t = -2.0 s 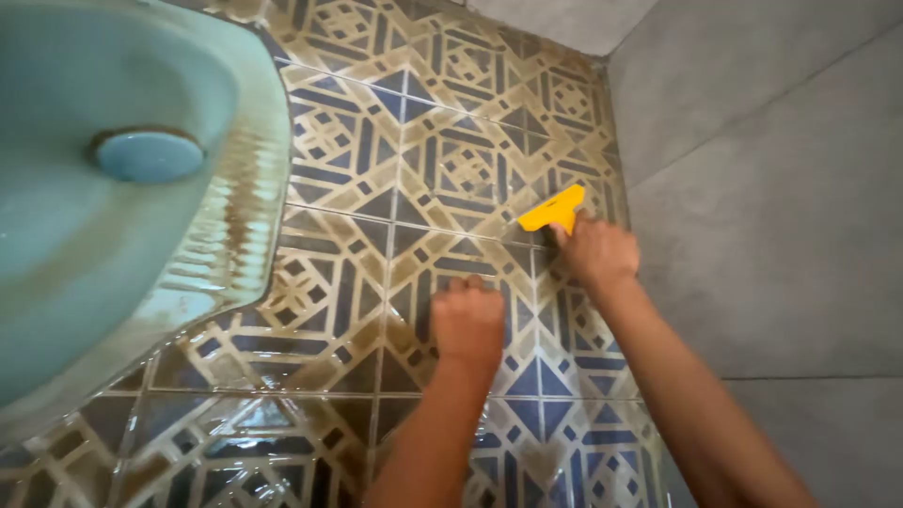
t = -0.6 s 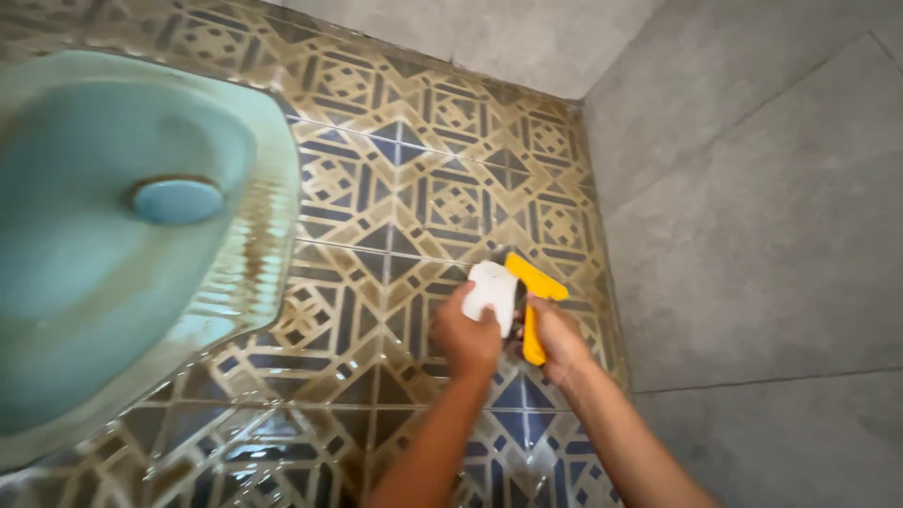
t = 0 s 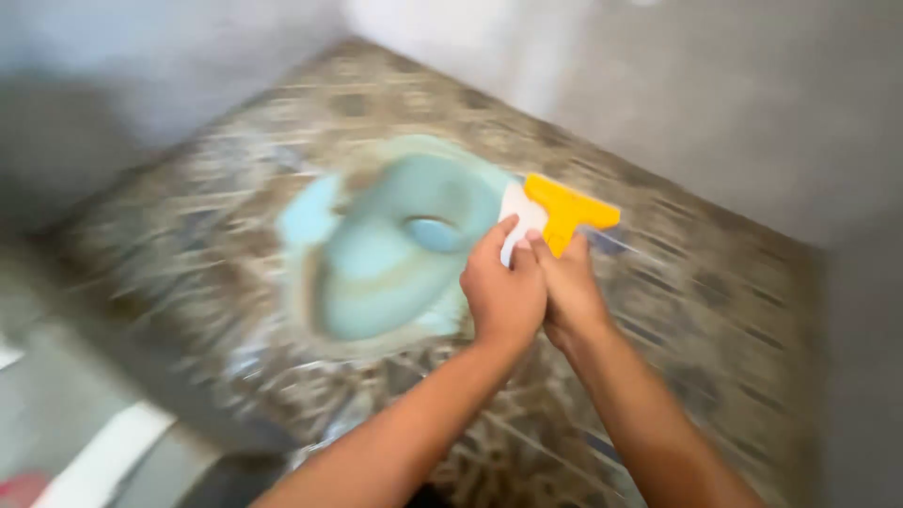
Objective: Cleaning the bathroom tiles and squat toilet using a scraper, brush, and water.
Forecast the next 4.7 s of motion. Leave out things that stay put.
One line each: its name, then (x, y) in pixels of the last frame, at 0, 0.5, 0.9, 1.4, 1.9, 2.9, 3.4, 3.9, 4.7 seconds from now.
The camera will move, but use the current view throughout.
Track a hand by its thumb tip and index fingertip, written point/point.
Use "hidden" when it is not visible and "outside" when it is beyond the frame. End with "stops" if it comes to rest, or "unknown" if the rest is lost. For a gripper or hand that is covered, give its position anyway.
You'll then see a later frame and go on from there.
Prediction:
yellow scraper: (567, 214) outside outside outside outside outside (137, 419) (655, 242) (659, 314)
small white sponge: (519, 219) outside outside outside outside hidden hidden (617, 249) (632, 309)
green plastic water dipper: hidden outside outside outside outside outside (205, 185) (751, 294) (831, 373)
left hand: (522, 243)/(512, 219) outside outside outside outside outside unknown
right hand: (529, 233)/(531, 223) (10, 344)/outside outside outside outside outside (324, 257)/(322, 276) (805, 401)/(784, 406) (871, 464)/(850, 462)

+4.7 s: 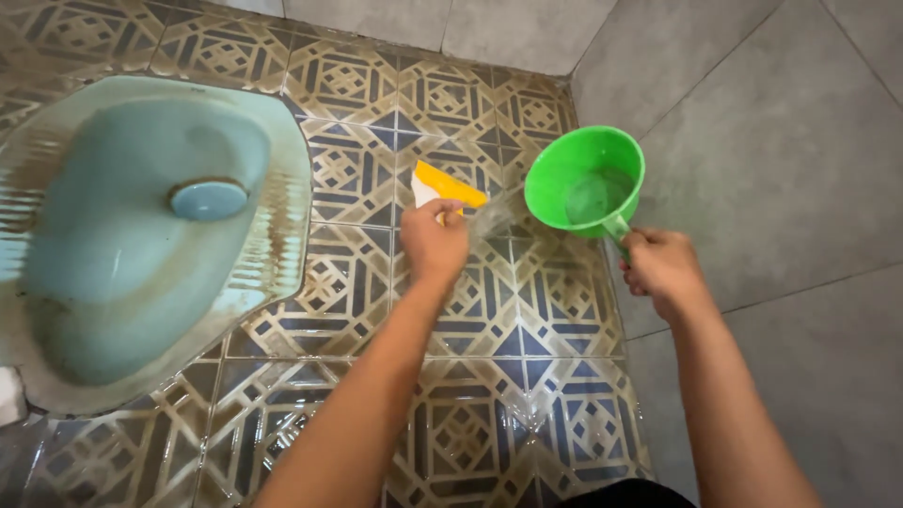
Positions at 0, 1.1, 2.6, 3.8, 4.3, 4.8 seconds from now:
yellow scraper: (449, 188) (463, 256) (464, 260) hidden hidden outside
small white sponge: (425, 193) (440, 246) (441, 250) hidden hidden hidden
green plastic water dipper: (586, 181) (571, 155) (534, 160) hidden hidden hidden
left hand: (449, 212)/(453, 204) (465, 265)/(460, 266) (477, 280)/(469, 268) unknown
right hand: (627, 238)/(617, 243) (598, 207)/(602, 207) (577, 217)/(583, 209) outside unknown

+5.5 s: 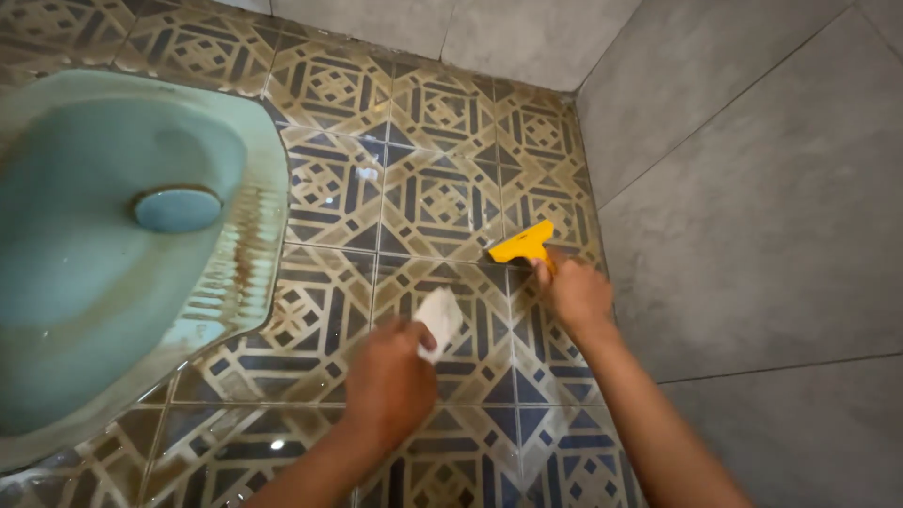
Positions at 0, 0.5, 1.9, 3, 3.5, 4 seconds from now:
small white sponge: (437, 322) (458, 309) stops
left hand: (418, 359)/(427, 344) (452, 349)/(461, 312) (442, 348)/(443, 344) (442, 348)/(444, 345) (438, 348)/(439, 343) (433, 356)/(438, 345)

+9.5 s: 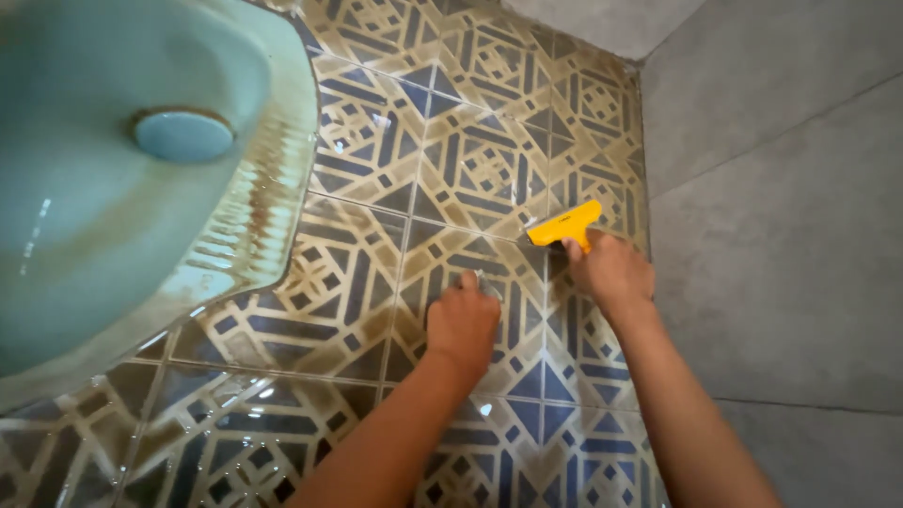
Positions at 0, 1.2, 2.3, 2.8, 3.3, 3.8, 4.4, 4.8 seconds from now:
small white sponge: (484, 285) (491, 288) (501, 289) (479, 315) (456, 340) stops
left hand: (476, 331)/(479, 318) (485, 320)/(485, 317) (495, 316)/(493, 314) stops

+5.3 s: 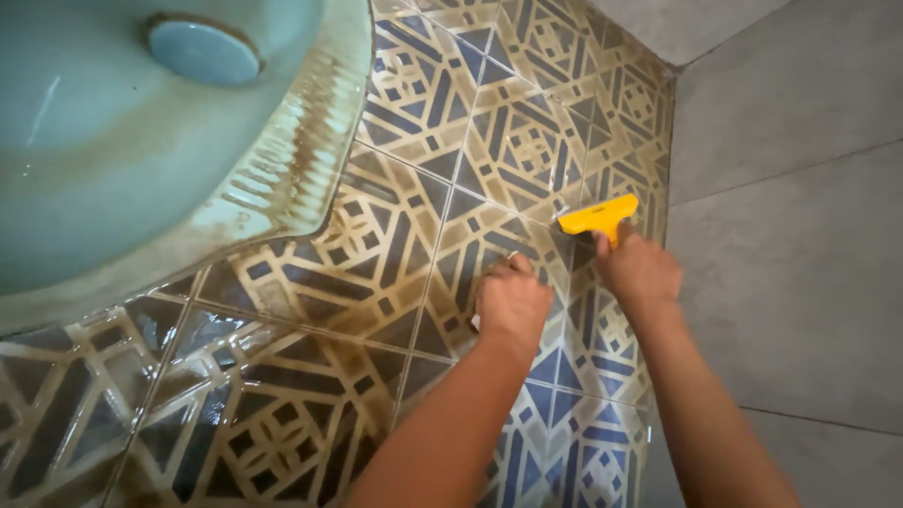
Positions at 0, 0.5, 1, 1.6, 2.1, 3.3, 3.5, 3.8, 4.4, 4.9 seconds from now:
small white sponge: (477, 320) (476, 318) (478, 323) (474, 315) (506, 256) (512, 262) stops
left hand: (521, 301)/(516, 300) (521, 299)/(516, 296) (522, 304)/(515, 297) (520, 298)/(513, 293) (506, 293)/(505, 290) (502, 297)/(502, 294) stops

